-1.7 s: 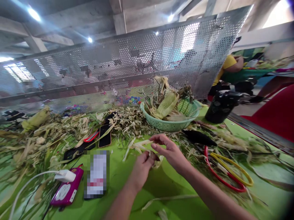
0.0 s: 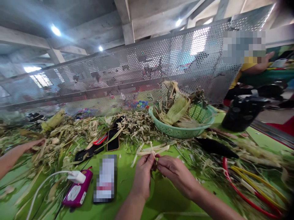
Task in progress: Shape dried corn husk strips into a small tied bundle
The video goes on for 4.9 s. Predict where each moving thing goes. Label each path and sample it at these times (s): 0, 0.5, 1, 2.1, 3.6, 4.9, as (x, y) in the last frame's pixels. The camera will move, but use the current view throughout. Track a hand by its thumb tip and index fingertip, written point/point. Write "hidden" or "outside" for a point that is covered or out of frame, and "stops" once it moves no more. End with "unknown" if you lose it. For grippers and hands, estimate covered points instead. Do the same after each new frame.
knotted corn husk bundle: (153, 153) (154, 155) (157, 154) (159, 157) (162, 159) (154, 155)
left hand: (154, 154)/(158, 154) (154, 154)/(157, 156) (156, 155)/(159, 149) (158, 157)/(158, 156) (165, 165)/(165, 159) (155, 155)/(156, 152)
right hand: (157, 165)/(165, 174) (157, 169)/(164, 180) (162, 152)/(159, 156) (160, 154)/(159, 158) (161, 156)/(161, 160) (161, 160)/(156, 160)

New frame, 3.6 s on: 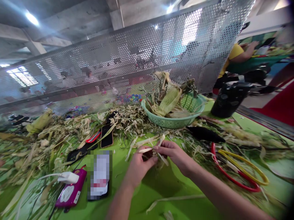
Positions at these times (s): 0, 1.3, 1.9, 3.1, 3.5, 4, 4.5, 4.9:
knotted corn husk bundle: (154, 150) (147, 147) (148, 148) (154, 151) (152, 152) (153, 154) (154, 153) (151, 149)
left hand: (158, 156)/(158, 150) (148, 147)/(148, 144) (148, 146)/(150, 148) (154, 152)/(157, 155) (155, 154)/(157, 157) (155, 154)/(157, 156) (155, 154)/(157, 153) (150, 149)/(154, 146)
right hand: (153, 148)/(154, 152) (154, 152)/(149, 152) (154, 150)/(153, 152) (155, 147)/(159, 147) (154, 148)/(157, 148) (153, 147)/(157, 150) (154, 144)/(161, 150) (154, 145)/(156, 146)

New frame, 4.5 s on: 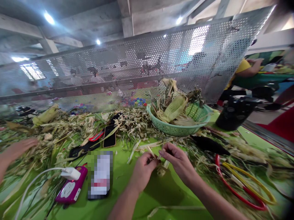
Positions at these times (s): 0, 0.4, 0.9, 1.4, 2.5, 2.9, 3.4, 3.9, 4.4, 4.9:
knotted corn husk bundle: (158, 158) (155, 154) (153, 153) (155, 155) (155, 154) (155, 154) (159, 155) (163, 154) (166, 155) (163, 158)
left hand: (159, 159)/(161, 159) (155, 153)/(159, 151) (152, 152)/(154, 152) (154, 154)/(157, 154) (155, 153)/(156, 154) (154, 153)/(155, 154) (161, 158)/(159, 155) (161, 159)/(165, 159) (166, 164)/(169, 167) (166, 163)/(167, 167)
right hand: (159, 150)/(165, 156) (158, 150)/(161, 151) (159, 154)/(159, 156) (158, 154)/(160, 155) (157, 152)/(158, 155) (158, 151)/(160, 155) (160, 149)/(163, 153) (166, 143)/(168, 146) (166, 143)/(168, 147) (163, 147)/(165, 151)

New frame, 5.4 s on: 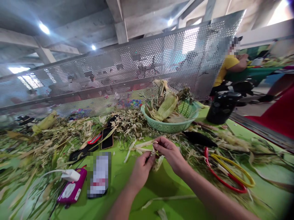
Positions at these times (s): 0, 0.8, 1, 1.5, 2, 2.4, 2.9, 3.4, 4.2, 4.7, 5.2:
knotted corn husk bundle: (154, 152) (162, 145) (168, 137) (162, 138) (161, 142) (158, 144) (156, 144) (155, 144) (156, 143) (160, 140) (161, 142)
left hand: (156, 156)/(159, 154) (138, 168)/(139, 173) (139, 168)/(138, 170) (137, 167)/(136, 168) (136, 166)/(138, 168) (135, 166)/(138, 167) (135, 165)/(138, 167) (134, 166)/(137, 168) (131, 166)/(134, 169) (128, 166)/(131, 169) (127, 166)/(131, 170)
right hand: (153, 144)/(156, 147) (164, 135)/(166, 138) (170, 129)/(168, 130) (164, 132)/(163, 131) (161, 136)/(164, 137) (159, 138)/(161, 138) (155, 138)/(158, 139) (156, 139)/(159, 139) (156, 137)/(159, 138) (163, 132)/(162, 133) (163, 134)/(164, 136)

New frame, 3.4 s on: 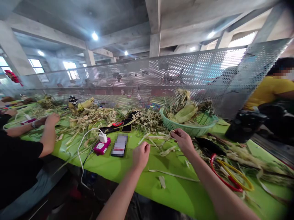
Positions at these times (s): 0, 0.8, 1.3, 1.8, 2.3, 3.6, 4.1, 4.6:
knotted corn husk bundle: (168, 137) (169, 136) (173, 136) (174, 137) (163, 142) (169, 161) stops
left hand: (148, 145)/(150, 149) (147, 144)/(148, 148) (144, 143)/(145, 147) (144, 143)/(145, 147) (148, 142)/(149, 141) (171, 156)/(172, 155) (154, 135)/(155, 136) (149, 138)/(151, 136)
right hand: (170, 132)/(172, 135) (171, 131)/(173, 134) (177, 130)/(176, 132) (177, 130)/(177, 133) (166, 135)/(168, 137) (166, 138)/(163, 137) (166, 134)/(167, 136) (164, 137)/(163, 138)

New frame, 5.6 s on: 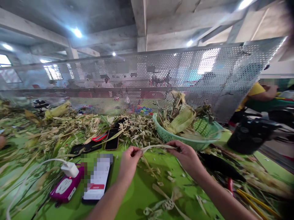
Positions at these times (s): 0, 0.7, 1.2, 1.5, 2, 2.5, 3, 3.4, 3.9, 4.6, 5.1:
wide pale corn husk strip: (156, 146) (153, 141) (162, 146) (166, 154) (170, 166) (164, 162) (157, 158) (141, 146) (144, 145) (141, 146) (144, 145)
left hand: (142, 151)/(142, 151) (143, 151)/(142, 152) (158, 162)/(156, 167) (162, 167)/(159, 173) (167, 171)/(164, 173) (162, 175)/(159, 175) (157, 165)/(155, 167) (146, 154)/(144, 155) (152, 156)/(150, 154) (153, 159)/(149, 156) (154, 159)/(148, 157)
right hand: (168, 148)/(166, 146) (158, 153)/(158, 149) (159, 153)/(160, 158) (171, 144)/(170, 149) (170, 143)/(170, 150) (165, 147)/(171, 154) (171, 143)/(168, 145) (153, 168)/(149, 164) (152, 162)/(154, 164) (152, 164)/(152, 163) (154, 163)/(154, 164)

